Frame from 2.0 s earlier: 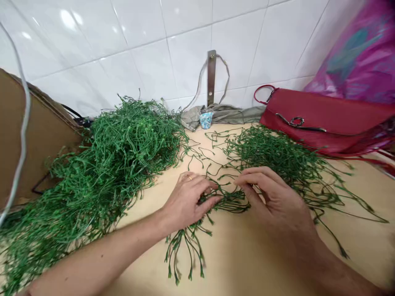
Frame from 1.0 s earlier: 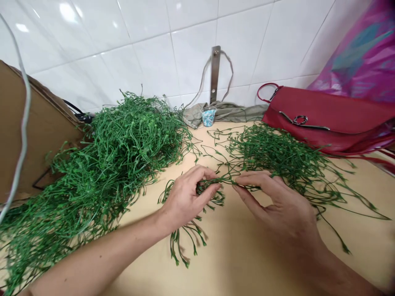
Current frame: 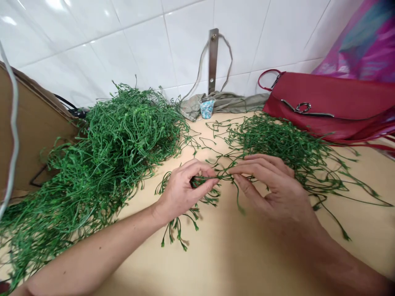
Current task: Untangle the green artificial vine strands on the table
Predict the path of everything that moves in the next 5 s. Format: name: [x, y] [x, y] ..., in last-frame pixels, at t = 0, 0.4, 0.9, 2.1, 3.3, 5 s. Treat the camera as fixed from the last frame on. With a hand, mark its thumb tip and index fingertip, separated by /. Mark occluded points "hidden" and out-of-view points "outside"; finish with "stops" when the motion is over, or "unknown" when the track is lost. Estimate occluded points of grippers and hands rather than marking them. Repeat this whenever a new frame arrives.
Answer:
left hand: [216, 180]/[214, 179] [216, 180]/[214, 180] [218, 182]/[216, 183] [216, 179]/[213, 181] [217, 178]/[212, 184] [212, 164]/[205, 175]
right hand: [238, 173]/[230, 177] [236, 174]/[235, 168] [239, 175]/[235, 180] [229, 176]/[231, 182] [230, 183]/[230, 175] [263, 161]/[268, 135]

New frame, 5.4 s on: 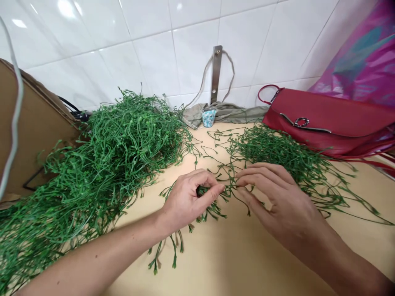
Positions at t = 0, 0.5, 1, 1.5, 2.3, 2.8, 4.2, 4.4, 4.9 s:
green artificial vine bunch: [190, 210] [187, 206] [208, 234] [190, 209] stops
left hand: [223, 186]/[217, 194] [218, 187]/[217, 189] [238, 223]/[231, 226] [218, 184]/[214, 191] [221, 190]/[218, 195] [224, 196]/[220, 198] [221, 189]/[228, 189] [223, 190]/[229, 190] [224, 192]/[226, 193]
right hand: [239, 187]/[232, 186] [246, 192]/[240, 201] [284, 165]/[272, 172] [270, 172]/[255, 151] [237, 190]/[233, 175] [237, 192]/[227, 196] [242, 185]/[240, 188] [242, 187]/[239, 180] [244, 191]/[240, 196]

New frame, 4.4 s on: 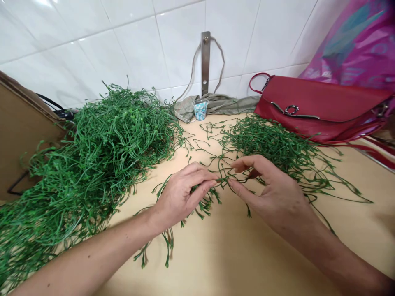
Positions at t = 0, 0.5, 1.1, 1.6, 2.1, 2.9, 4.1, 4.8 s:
green artificial vine bunch: [186, 203] [184, 204] [181, 204] [184, 203] [182, 204] [182, 206] [176, 212] [183, 211]
left hand: [214, 182]/[220, 182] [216, 184]/[218, 184] [203, 167]/[203, 175] [210, 175]/[211, 179] [211, 175]/[211, 178] [211, 185]/[210, 186] [203, 171]/[199, 178] [213, 177]/[211, 182]
right hand: [233, 178]/[230, 171] [235, 181]/[231, 186] [289, 142]/[273, 131] [224, 180]/[223, 175] [220, 181]/[220, 190] [222, 180]/[224, 193] [271, 146]/[261, 143] [225, 176]/[224, 180]

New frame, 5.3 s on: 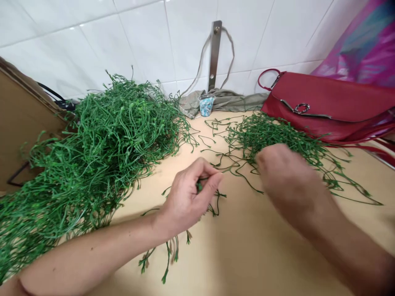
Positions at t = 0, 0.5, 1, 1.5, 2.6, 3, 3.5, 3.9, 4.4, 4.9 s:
green artificial vine bunch: [185, 214] [187, 203] [196, 200] [197, 205] [199, 206] [198, 208] [192, 198] [196, 201] [192, 211] [189, 219]
left hand: [219, 174]/[213, 183] [199, 160]/[214, 161] [224, 183]/[223, 169] [217, 168]/[215, 177] [228, 175]/[224, 182] [217, 174]/[215, 183] [213, 160]/[214, 167] [222, 172]/[220, 162] [231, 181]/[221, 187] [234, 177]/[214, 189]

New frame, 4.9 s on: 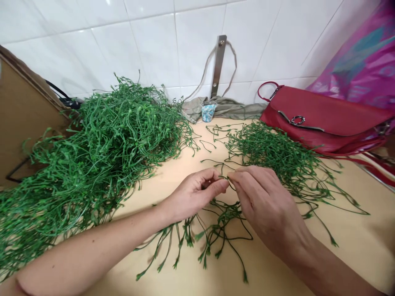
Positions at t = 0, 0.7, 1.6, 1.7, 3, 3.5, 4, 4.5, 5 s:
green artificial vine bunch: [191, 220] [189, 213] [185, 213] [179, 216] [186, 212] [190, 220] [187, 215] [190, 226] [180, 234]
left hand: [236, 181]/[216, 192] [224, 174]/[222, 185] [226, 194]/[215, 181] [218, 194]/[209, 194] [226, 185]/[220, 184] [232, 179]/[218, 185] [224, 168]/[213, 178] [230, 183]/[212, 195] [228, 184]/[210, 197]

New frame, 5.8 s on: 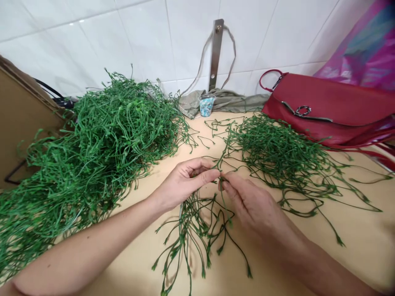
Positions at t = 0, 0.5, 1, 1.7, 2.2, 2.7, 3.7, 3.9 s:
green artificial vine bunch: [193, 214] [183, 218] [189, 212] [193, 216] [180, 217] [191, 221] [195, 209] [192, 209]
left hand: [226, 175]/[219, 177] [205, 159]/[201, 169] [216, 169]/[211, 164] [219, 167]/[214, 172] [190, 145]/[192, 151] [207, 178]/[198, 168] [206, 161]/[201, 161] [204, 159]/[196, 161]
right hand: [226, 183]/[223, 196] [233, 204]/[238, 226] [256, 170]/[253, 144] [230, 194]/[211, 189] [241, 180]/[229, 176] [261, 167]/[259, 138] [217, 185]/[214, 191] [224, 181]/[217, 185]

